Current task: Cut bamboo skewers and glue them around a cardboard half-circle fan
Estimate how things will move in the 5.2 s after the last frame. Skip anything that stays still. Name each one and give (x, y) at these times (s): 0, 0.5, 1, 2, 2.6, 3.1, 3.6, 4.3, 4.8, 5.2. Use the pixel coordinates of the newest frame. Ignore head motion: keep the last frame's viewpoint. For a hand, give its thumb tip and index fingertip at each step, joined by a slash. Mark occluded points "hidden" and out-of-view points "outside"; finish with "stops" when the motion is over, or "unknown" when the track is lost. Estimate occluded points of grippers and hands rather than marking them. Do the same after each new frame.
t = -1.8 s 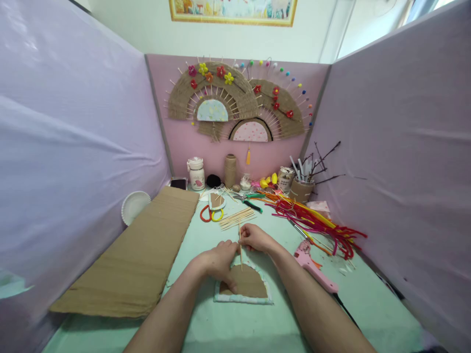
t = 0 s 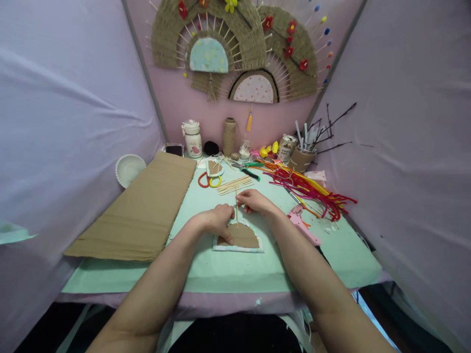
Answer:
right hand: (234, 197)/(237, 203) (234, 197)/(240, 208) (231, 209)/(241, 213) (236, 218)/(239, 214) stops

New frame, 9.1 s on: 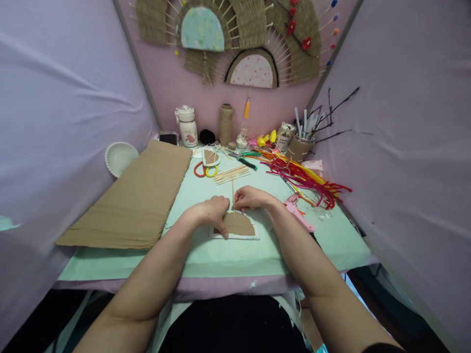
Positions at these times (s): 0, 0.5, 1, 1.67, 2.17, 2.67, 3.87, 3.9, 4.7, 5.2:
cardboard half-circle with pale trim: (235, 226) (235, 225) (239, 216) stops
bamboo skewer: hidden hidden hidden hidden hidden hidden (181, 201) (180, 202) (171, 208) (171, 208)
pink hot glue gun: (297, 212) (297, 212) (297, 212) (297, 212) (297, 212) (297, 212) (279, 222) (276, 223) (236, 232) (240, 232)
left hand: (226, 239)/(227, 213) (226, 239)/(227, 213) (231, 227)/(230, 205) (213, 179)/(214, 182) (222, 170)/(224, 169) (219, 167)/(220, 168) (195, 203)/(196, 209) (195, 204)/(196, 209) (187, 208)/(184, 212) (186, 208)/(183, 212)
right hand: (233, 209)/(237, 207) (233, 208)/(237, 208) (237, 190)/(242, 193) (281, 197)/(283, 200) (304, 220)/(305, 224) (305, 221)/(310, 218) (276, 235)/(268, 244) (276, 235)/(268, 244) (239, 239)/(245, 257) (243, 237)/(244, 253)

